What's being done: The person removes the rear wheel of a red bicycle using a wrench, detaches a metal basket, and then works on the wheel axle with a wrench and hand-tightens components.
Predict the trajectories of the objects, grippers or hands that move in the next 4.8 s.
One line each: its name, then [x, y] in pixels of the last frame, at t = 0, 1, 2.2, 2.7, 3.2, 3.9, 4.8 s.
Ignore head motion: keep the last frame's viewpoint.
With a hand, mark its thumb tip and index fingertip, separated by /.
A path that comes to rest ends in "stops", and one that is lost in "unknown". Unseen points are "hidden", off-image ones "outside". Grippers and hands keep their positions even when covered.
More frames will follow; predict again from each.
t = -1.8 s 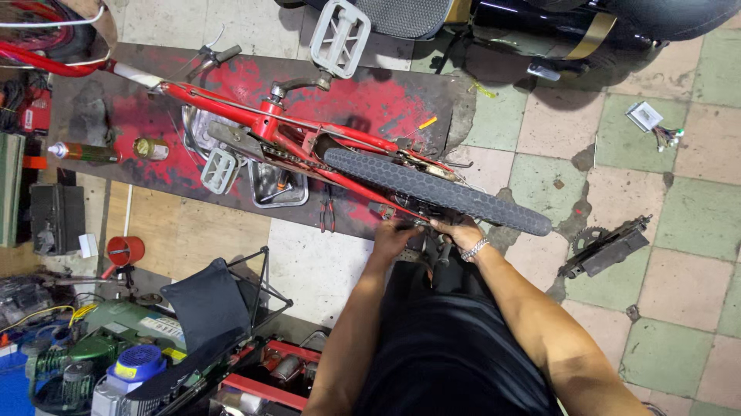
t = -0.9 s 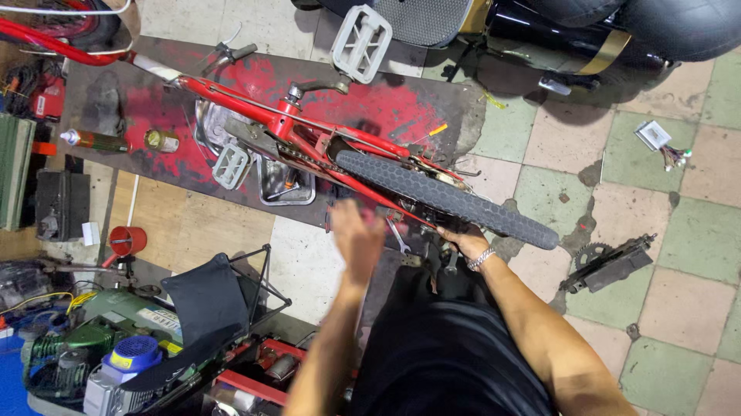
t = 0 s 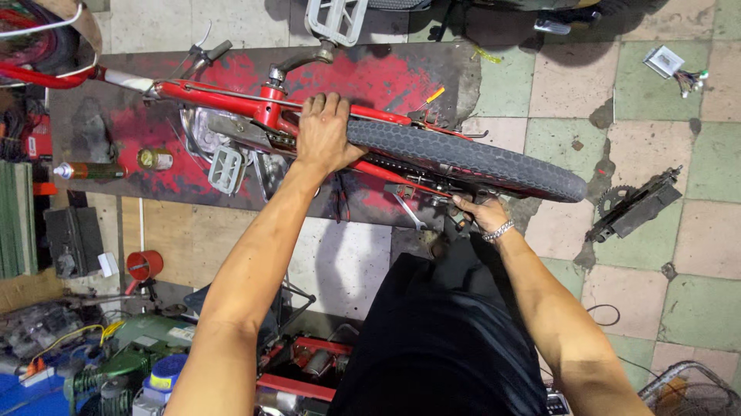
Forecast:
long silver combination wrench: [462, 221] [460, 220] [430, 219] [405, 219] [404, 224] stops
right hand: [454, 200]/[453, 205] [458, 197]/[460, 202] [428, 201]/[426, 204] [443, 199]/[429, 202] stops

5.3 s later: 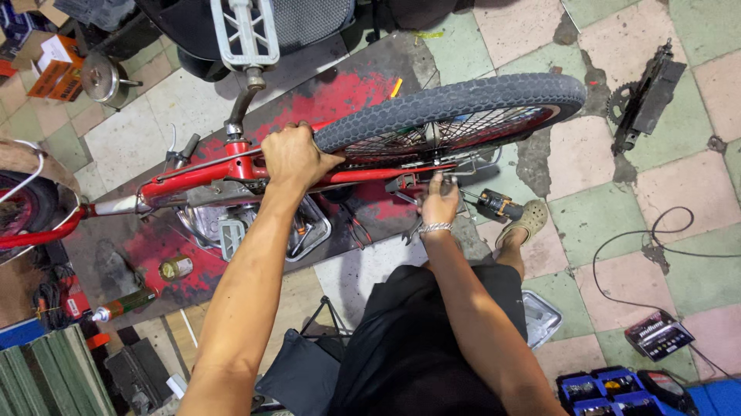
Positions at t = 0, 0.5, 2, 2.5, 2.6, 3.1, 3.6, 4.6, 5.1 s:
long silver combination wrench: [424, 218] [423, 214] [473, 220] [468, 225] [466, 226] [457, 227] [455, 222] [431, 214] [442, 206]
left hand: [341, 159]/[307, 141] [340, 158]/[306, 139] [355, 179]/[336, 191] [345, 178]/[290, 143] [334, 179]/[296, 129] [340, 181]/[320, 150] [338, 175]/[317, 149] [334, 162]/[322, 135] [334, 160]/[326, 131]
right hand: [442, 174]/[435, 186] [448, 174]/[437, 184] [453, 174]/[452, 187] [450, 177]/[448, 191] [449, 176]/[449, 188] [451, 178]/[447, 188] [449, 175]/[445, 185] [453, 171]/[442, 180] [456, 171]/[441, 180]

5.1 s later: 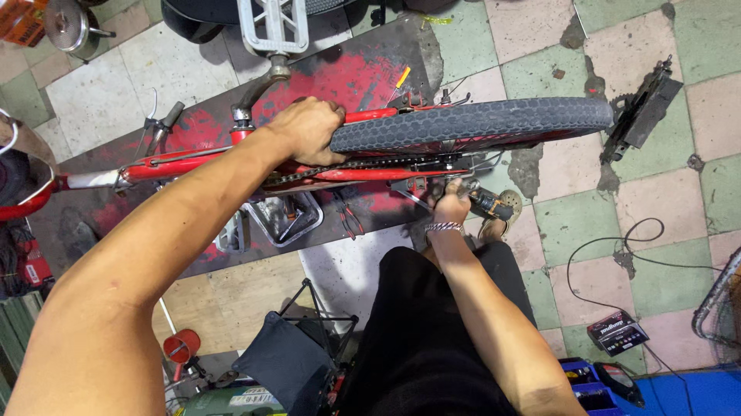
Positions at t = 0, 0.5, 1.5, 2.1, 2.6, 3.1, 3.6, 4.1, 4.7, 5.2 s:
long silver combination wrench: [441, 211] [439, 214] [429, 207] [442, 211] [436, 210] [495, 217] [509, 192] [504, 180] [499, 182] [474, 195]
right hand: [459, 177]/[443, 185] [457, 181]/[442, 188] [459, 177]/[440, 187] [459, 174]/[446, 181] [460, 177]/[444, 185] [489, 203]/[487, 215] [520, 191]/[515, 189] [514, 175]/[511, 173] [517, 177]/[513, 179] [485, 185]/[489, 182]

